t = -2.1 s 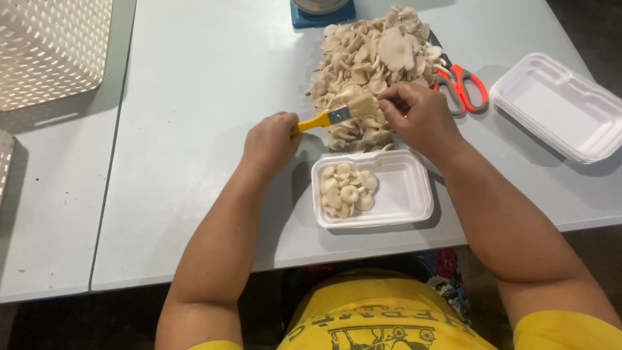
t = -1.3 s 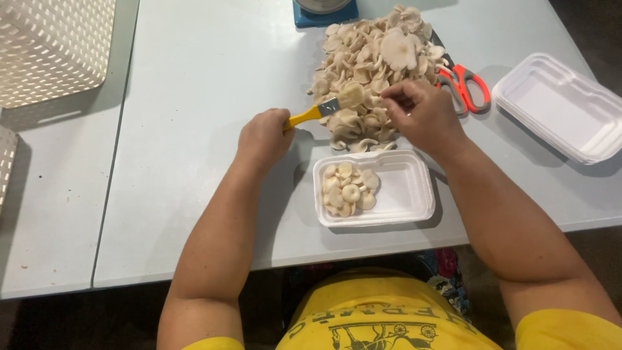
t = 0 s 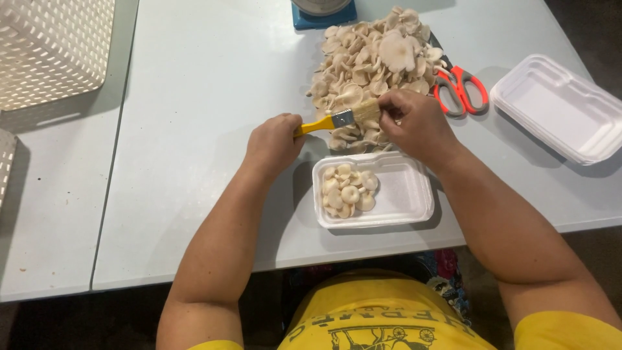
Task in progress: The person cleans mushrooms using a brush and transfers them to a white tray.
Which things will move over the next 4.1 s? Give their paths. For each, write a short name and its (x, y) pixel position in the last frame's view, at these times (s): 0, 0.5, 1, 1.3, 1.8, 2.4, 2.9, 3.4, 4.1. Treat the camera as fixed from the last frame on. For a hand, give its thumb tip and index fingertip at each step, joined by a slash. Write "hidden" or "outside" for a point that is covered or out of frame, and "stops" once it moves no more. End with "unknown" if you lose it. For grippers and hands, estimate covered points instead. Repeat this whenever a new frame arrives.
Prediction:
yellow-handled brush: (332, 122) (326, 117) (320, 111) (333, 121) (330, 119) (327, 117) (320, 108) (320, 116) (321, 116)
small cream oyster mushroom: (376, 109) (369, 105) (374, 101) (374, 103) (371, 103) (373, 102) (383, 116) (363, 204) (363, 202)
left hand: (298, 137)/(298, 136) (292, 135)/(293, 134) (285, 132)/(285, 132) (298, 137)/(299, 136) (294, 135)/(296, 134) (290, 133)/(292, 131) (286, 129)/(282, 134) (289, 138)/(285, 142) (290, 139)/(285, 140)
right hand: (378, 114)/(374, 107) (375, 116)/(372, 103) (387, 106)/(380, 98) (383, 110)/(375, 103) (381, 106)/(376, 100) (383, 105)/(379, 98) (392, 115)/(395, 114) (376, 203)/(380, 203) (372, 171)/(364, 170)

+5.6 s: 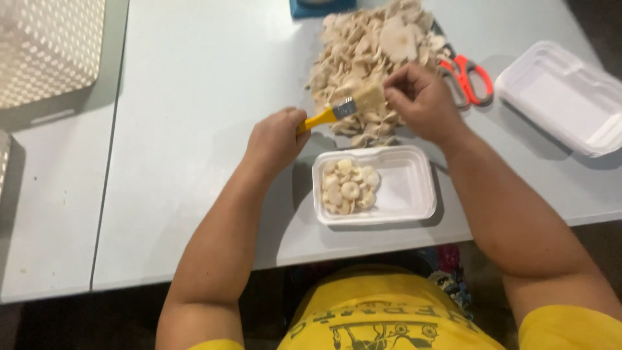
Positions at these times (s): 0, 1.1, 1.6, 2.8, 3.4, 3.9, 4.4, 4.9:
yellow-handled brush: (333, 114) (327, 117) (330, 120) (325, 115) (329, 120) (325, 116) (311, 108) (326, 117)
small cream oyster mushroom: (379, 94) (370, 98) (371, 100) (371, 96) (369, 100) (369, 99) (373, 99) (366, 101)
left hand: (306, 131)/(299, 130) (300, 137)/(299, 136) (302, 139)/(302, 136) (295, 136)/(291, 136) (297, 137)/(296, 137) (296, 136)/(293, 136) (282, 131)/(282, 131) (294, 135)/(294, 135)
right hand: (386, 91)/(386, 90) (379, 101)/(373, 95) (377, 105)/(370, 98) (382, 100)/(374, 93) (380, 104)/(373, 97) (380, 106)/(374, 99) (383, 100)/(377, 95) (379, 107)/(371, 100)

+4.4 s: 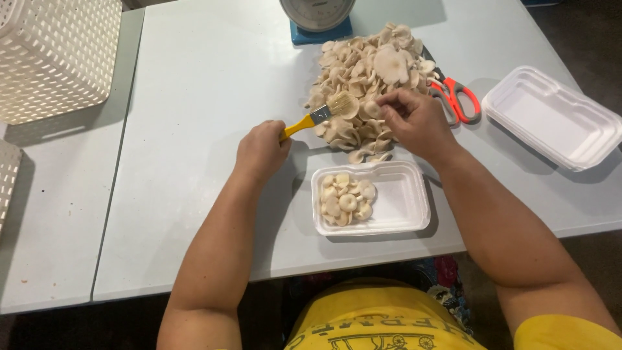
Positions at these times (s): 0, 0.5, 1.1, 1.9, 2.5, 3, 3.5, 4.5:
yellow-handled brush: (311, 119) (326, 127) (337, 137) (334, 134) (335, 135) (316, 123) stops
left hand: (283, 141)/(283, 142) (295, 145)/(295, 145) (306, 152)/(306, 151) (301, 148)/(302, 147) (303, 148)/(304, 147) (286, 142)/(287, 143) (293, 143)/(291, 143) (290, 144)/(289, 142)

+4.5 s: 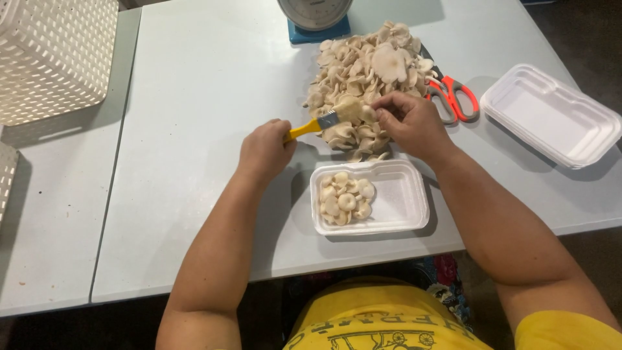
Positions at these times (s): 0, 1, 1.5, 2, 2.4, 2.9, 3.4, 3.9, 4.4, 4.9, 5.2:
yellow-handled brush: (319, 123) (334, 139) (306, 124) (336, 141) (297, 116) (316, 126) (329, 134) (311, 123) (312, 122) (323, 128) (310, 121)
left hand: (289, 143)/(287, 142) (301, 148)/(302, 150) (276, 144)/(278, 143) (302, 151)/(304, 149) (271, 140)/(270, 140) (285, 144)/(284, 142) (297, 147)/(297, 147) (282, 142)/(282, 141) (283, 141)/(282, 142) (291, 145)/(291, 144) (281, 141)/(281, 142)

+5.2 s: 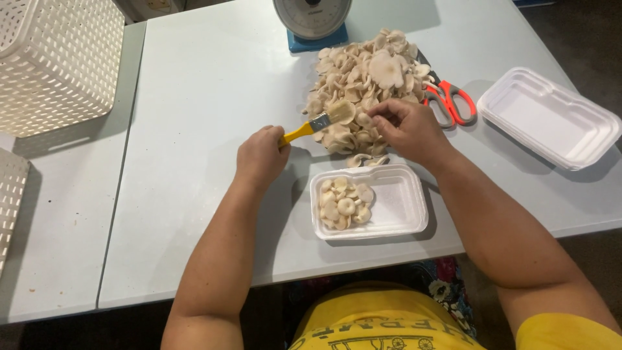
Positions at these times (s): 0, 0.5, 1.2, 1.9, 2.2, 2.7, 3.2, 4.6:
yellow-handled brush: (311, 126) (314, 128) (316, 130) (315, 128) (327, 136) (313, 127) (320, 131) (321, 132)
small cream oyster mushroom: (363, 119) (370, 110) (372, 102) (372, 104) (367, 112) (373, 105) (369, 109) (367, 111)
left hand: (282, 147)/(283, 147) (284, 146)/(285, 146) (287, 148)/(287, 147) (285, 147)/(286, 147) (296, 149)/(297, 149) (284, 146)/(285, 147) (289, 148)/(290, 147) (291, 149)/(291, 149)
right hand: (378, 122)/(370, 117) (382, 111)/(375, 103) (387, 103)/(382, 94) (386, 105)/(381, 98) (377, 111)/(373, 103) (385, 105)/(381, 97) (380, 109)/(376, 101) (378, 110)/(374, 103)

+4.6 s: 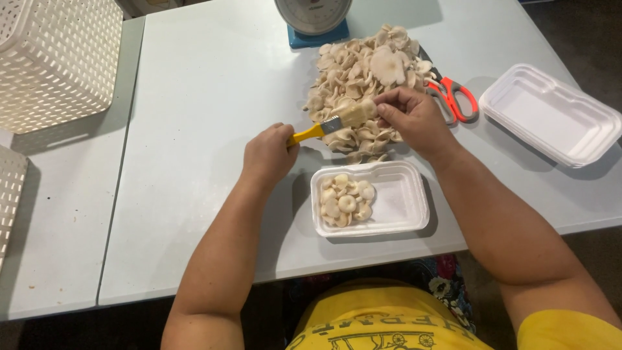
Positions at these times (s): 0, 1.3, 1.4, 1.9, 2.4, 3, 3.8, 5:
yellow-handled brush: (322, 128) (326, 133) (319, 128) (327, 133) (308, 123) (305, 122) (305, 122) (309, 129)
small cream oyster mushroom: (368, 108) (363, 115) (365, 112) (364, 114) (366, 111) (370, 107) (367, 110) (338, 194)
left hand: (291, 146)/(292, 146) (295, 147)/(296, 147) (289, 145)/(291, 146) (297, 147)/(297, 147) (279, 142)/(280, 143) (278, 141)/(279, 143) (278, 142)/(278, 144) (277, 149)/(275, 154)
right hand: (379, 107)/(375, 99) (372, 115)/(368, 108) (374, 111)/(371, 103) (373, 114)/(369, 107) (375, 109)/(372, 102) (381, 104)/(377, 99) (377, 108)/(374, 101) (348, 190)/(344, 190)

